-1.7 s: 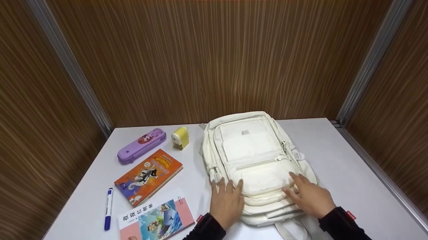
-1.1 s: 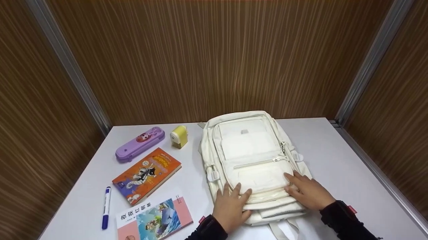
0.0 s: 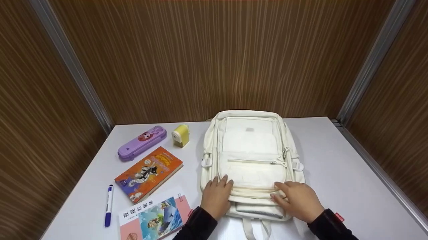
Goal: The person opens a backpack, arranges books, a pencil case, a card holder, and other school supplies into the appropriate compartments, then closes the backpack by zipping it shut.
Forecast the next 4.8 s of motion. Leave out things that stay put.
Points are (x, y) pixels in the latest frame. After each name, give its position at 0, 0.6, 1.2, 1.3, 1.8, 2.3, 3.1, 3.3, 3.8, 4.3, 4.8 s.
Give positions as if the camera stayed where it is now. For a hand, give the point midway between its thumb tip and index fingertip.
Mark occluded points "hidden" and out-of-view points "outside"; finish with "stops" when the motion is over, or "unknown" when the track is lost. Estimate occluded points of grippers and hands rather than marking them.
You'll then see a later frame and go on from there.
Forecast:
pink and white illustrated book: (157, 217) (157, 217) (157, 217) (157, 217) (157, 217) (161, 219) (164, 217) (165, 217) (172, 214) (182, 216) (207, 207)
left hand: (233, 188) (242, 189) (228, 187) (220, 187) (173, 200) (164, 205) (163, 207) (162, 205) (165, 195) (176, 193) (197, 187)
right hand: (276, 188) (264, 192) (268, 186) (269, 186) (272, 181) (273, 175) (274, 171) (274, 166) (274, 155) (273, 153) (274, 151)

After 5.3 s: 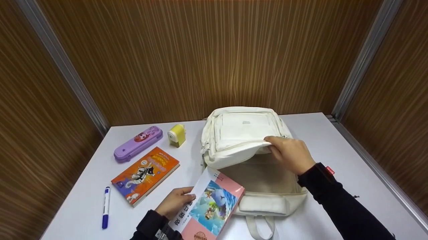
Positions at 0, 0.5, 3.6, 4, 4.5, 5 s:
pink and white illustrated book: (210, 206) (216, 206) hidden (237, 170) stops

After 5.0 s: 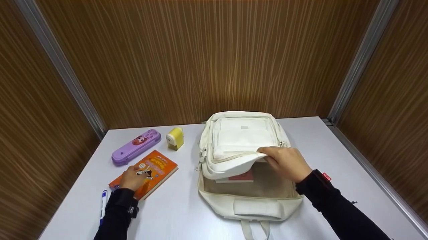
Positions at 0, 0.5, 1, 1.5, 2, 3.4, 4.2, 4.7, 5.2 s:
orange book: (144, 176) (144, 177) (146, 177) (148, 179) (149, 181) (167, 182) (188, 202) (206, 205) (220, 209)
left hand: (147, 169) (140, 179) (139, 179) (140, 183) (139, 185) (152, 183) (175, 195) (192, 197) (202, 201)
right hand: (264, 153) (264, 155) (264, 155) (264, 155) (265, 155) (264, 144) stops

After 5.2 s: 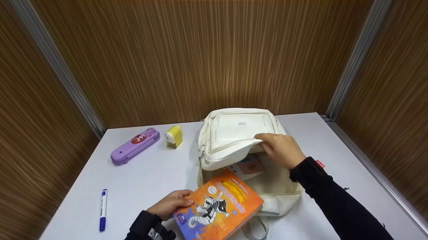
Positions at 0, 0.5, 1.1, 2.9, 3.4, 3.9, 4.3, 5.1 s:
orange book: (218, 207) (234, 208) (245, 180) hidden (256, 167) (256, 167) (256, 167) hidden
left hand: (201, 199) (215, 198) (230, 175) unknown
right hand: (261, 140) (261, 141) (260, 140) (261, 145) (262, 148) (263, 151) (263, 160) (265, 175)

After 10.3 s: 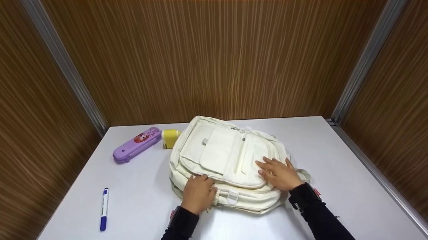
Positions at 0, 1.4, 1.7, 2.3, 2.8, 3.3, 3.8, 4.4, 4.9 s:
left hand: (218, 183) (217, 182) (217, 182) (217, 182) (216, 182) (219, 183) (219, 188) (213, 185) (204, 179)
right hand: (262, 165) (213, 211) (216, 213) (222, 211) (225, 219) (228, 207) (238, 205) (251, 204) (254, 204)

